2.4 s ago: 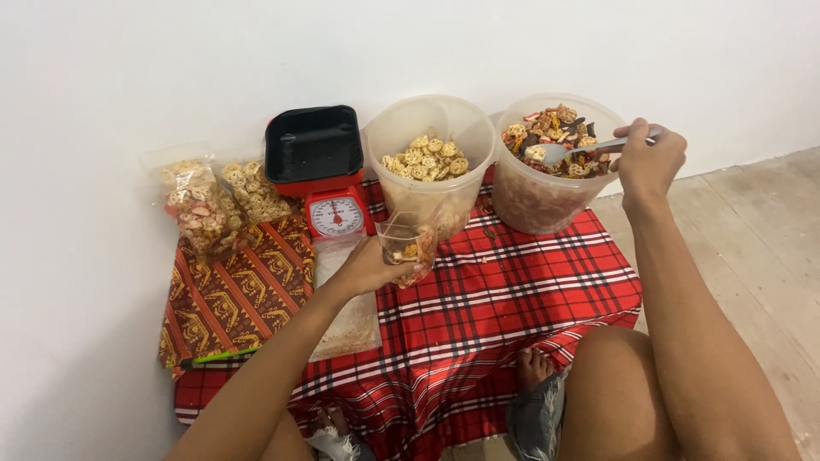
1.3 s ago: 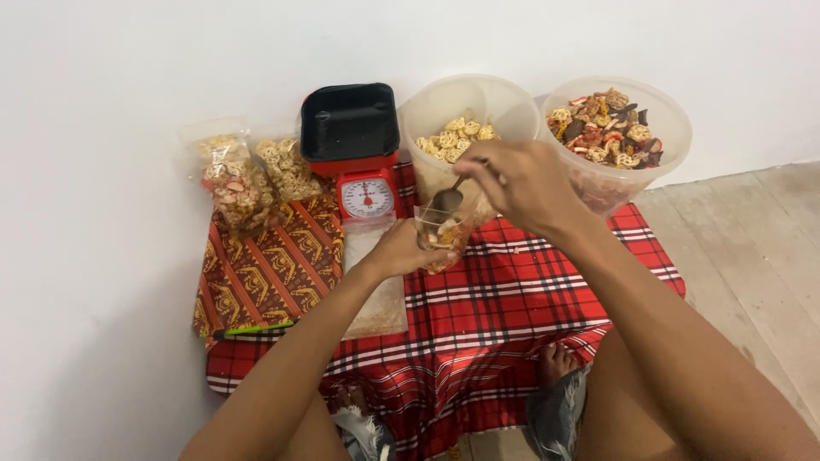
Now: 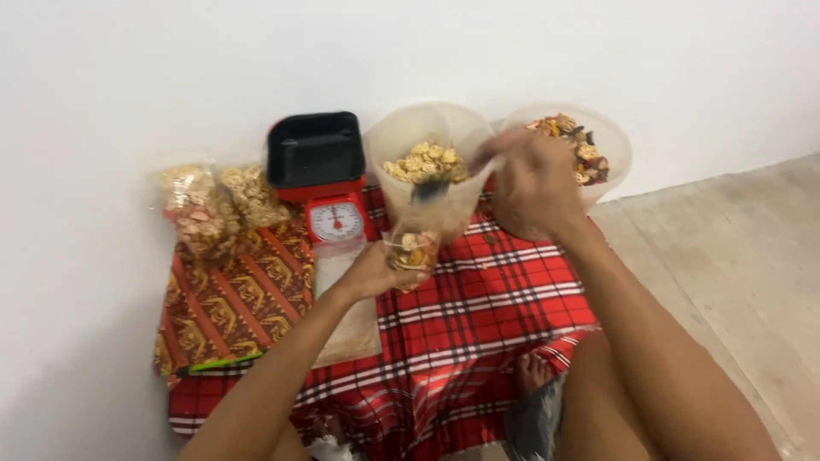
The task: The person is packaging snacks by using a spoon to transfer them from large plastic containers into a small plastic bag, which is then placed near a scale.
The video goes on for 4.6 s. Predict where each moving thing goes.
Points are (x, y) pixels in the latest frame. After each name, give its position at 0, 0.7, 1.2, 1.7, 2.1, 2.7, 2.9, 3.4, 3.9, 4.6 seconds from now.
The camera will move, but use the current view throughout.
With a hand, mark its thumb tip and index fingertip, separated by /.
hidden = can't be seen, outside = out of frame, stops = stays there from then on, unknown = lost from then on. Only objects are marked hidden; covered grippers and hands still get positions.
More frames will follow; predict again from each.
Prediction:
metal spoon: (455, 177) (583, 160) (580, 151) (481, 166) (431, 217) (429, 227) (433, 212) (438, 210) (574, 121) (584, 152)
right hand: (493, 155)/(478, 164) (606, 137)/(587, 150) (624, 133)/(600, 138) (522, 132)/(502, 141) (435, 203)/(433, 211) (427, 219)/(433, 220) (435, 193)/(432, 202) (444, 192)/(439, 201) (594, 91)/(586, 98) (627, 129)/(605, 134)

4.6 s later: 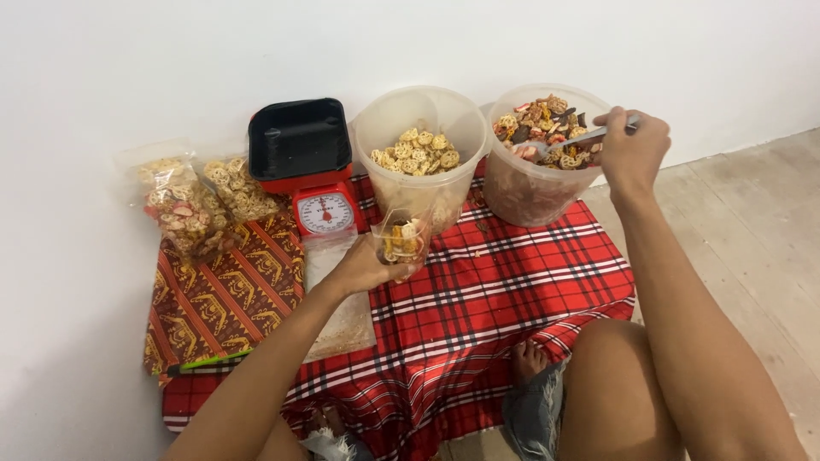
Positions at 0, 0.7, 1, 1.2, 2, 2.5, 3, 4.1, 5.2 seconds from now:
metal spoon: (574, 138) (486, 152) (429, 177) (406, 211) (516, 106) (576, 149) (576, 132) (414, 206) (573, 141)
right hand: (618, 113)/(595, 118) (525, 117)/(509, 120) (451, 146)/(439, 163) (411, 186)/(408, 197) (564, 82)/(544, 92) (597, 129)/(581, 138) (621, 116)/(599, 124) (419, 184)/(417, 193) (577, 126)/(565, 143)

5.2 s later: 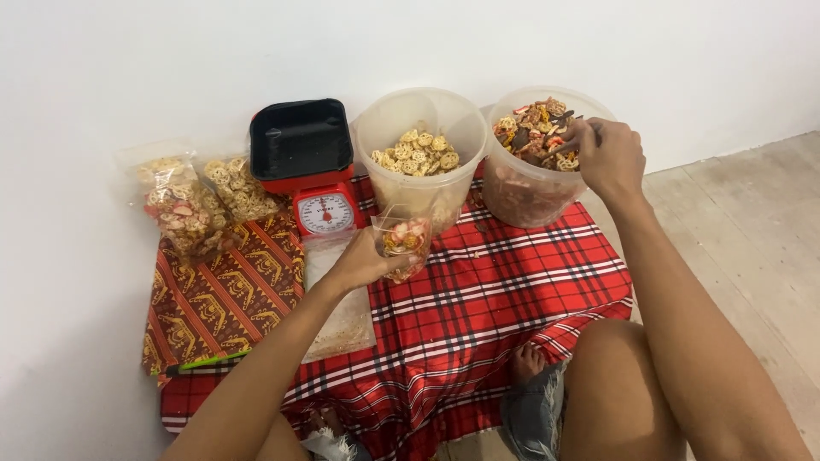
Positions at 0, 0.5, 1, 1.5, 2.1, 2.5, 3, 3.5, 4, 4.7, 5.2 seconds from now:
metal spoon: (573, 142) (583, 139) (551, 135) (453, 154) (418, 212) (414, 201) (417, 208) (420, 191) (546, 116) (581, 144) (498, 149)
right hand: (577, 128)/(565, 145) (625, 123)/(603, 127) (591, 110)/(568, 116) (490, 121)/(469, 133) (422, 188)/(423, 206) (412, 190)/(415, 195) (419, 185)/(419, 203) (433, 168)/(422, 187) (577, 85)/(563, 96) (626, 125)/(605, 131) (537, 123)/(516, 132)

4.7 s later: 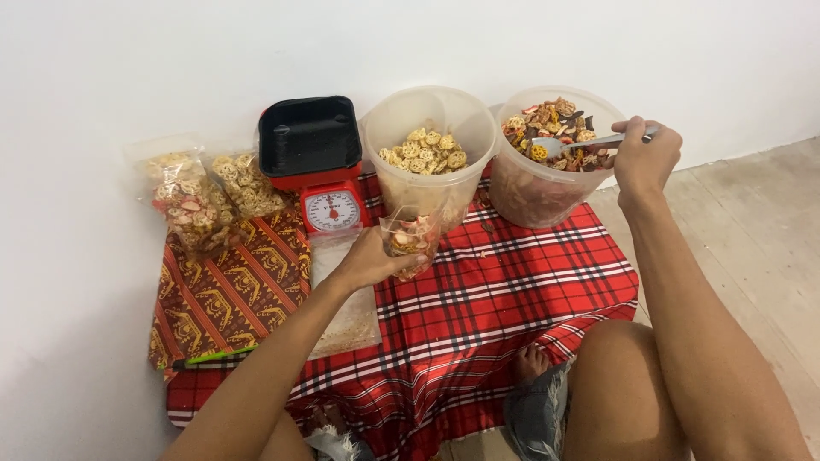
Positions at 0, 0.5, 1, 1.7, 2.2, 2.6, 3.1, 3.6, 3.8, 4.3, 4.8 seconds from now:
metal spoon: (589, 142) (507, 146) (422, 208) (417, 205) (423, 200) (430, 187) (513, 116) (583, 152) (594, 146) (585, 135) (460, 164)
left hand: (421, 263)/(415, 247) (421, 265)/(416, 241) (427, 268)/(424, 244) (422, 263)/(412, 250) (423, 269)/(417, 241) (421, 268)/(415, 243) (430, 254)/(421, 213) (432, 267)/(423, 209) (428, 262)/(423, 211) (425, 261)/(421, 218) (429, 268)/(423, 232)
right hand: (635, 123)/(614, 130) (546, 120)/(525, 129) (427, 190)/(420, 201) (419, 191)/(417, 200) (430, 178)/(427, 193) (443, 167)/(440, 182) (555, 92)/(537, 105) (608, 126)/(591, 141) (634, 129)/(620, 129) (618, 120)/(608, 114) (492, 131)/(478, 141)

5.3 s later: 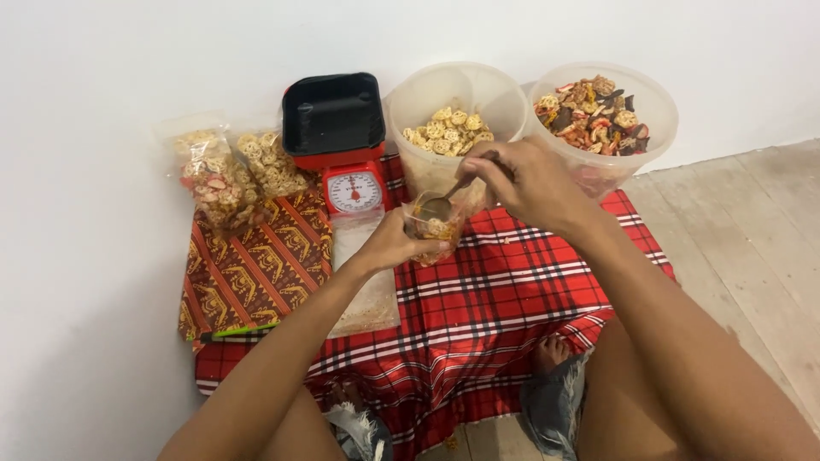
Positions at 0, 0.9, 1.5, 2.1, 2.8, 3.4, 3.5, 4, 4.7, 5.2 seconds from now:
metal spoon: (456, 187) (493, 141) (622, 136) (631, 111) (487, 146) (494, 130) (567, 91) (619, 128) (599, 114) (494, 131)
left hand: (448, 254)/(443, 228) (456, 232)/(447, 207) (450, 239)/(444, 197) (450, 239)/(444, 198) (454, 241)/(449, 202) (449, 230)/(443, 200) (445, 230)/(435, 198) (456, 245)/(449, 201) stops
right hand: (465, 161)/(464, 178) (542, 112)/(512, 126) (652, 111)/(632, 126) (680, 92)/(651, 101) (533, 106)/(511, 125) (536, 130)/(521, 118) (612, 76)/(590, 81) (653, 103)/(628, 117) (647, 90)/(616, 102) (539, 99)/(515, 117)

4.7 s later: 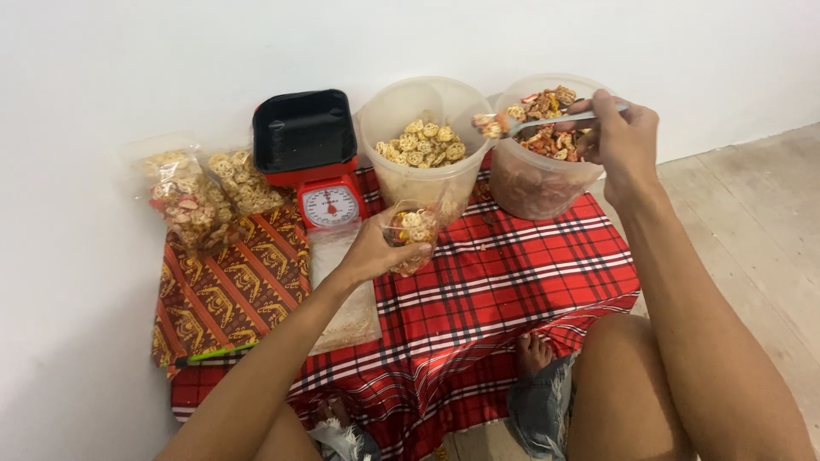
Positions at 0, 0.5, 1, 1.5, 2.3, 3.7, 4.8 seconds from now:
metal spoon: (561, 119) (460, 141) (435, 182) (580, 107) hidden hidden hidden
small clear plastic bag of mixed snacks: (411, 236) (413, 235) (412, 239) (409, 238) (407, 253) stops
left hand: (431, 255)/(425, 216) (430, 256)/(423, 213) (437, 245)/(426, 209) (424, 228)/(423, 204) (417, 252)/(411, 204) (401, 230)/(404, 227) (399, 236)/(397, 234)
right hand: (603, 95)/(577, 107) (499, 109)/(479, 126) (451, 158)/(446, 176) (612, 78)/(601, 91) (438, 234)/(426, 187) (427, 239)/(421, 221) (434, 234)/(434, 223)

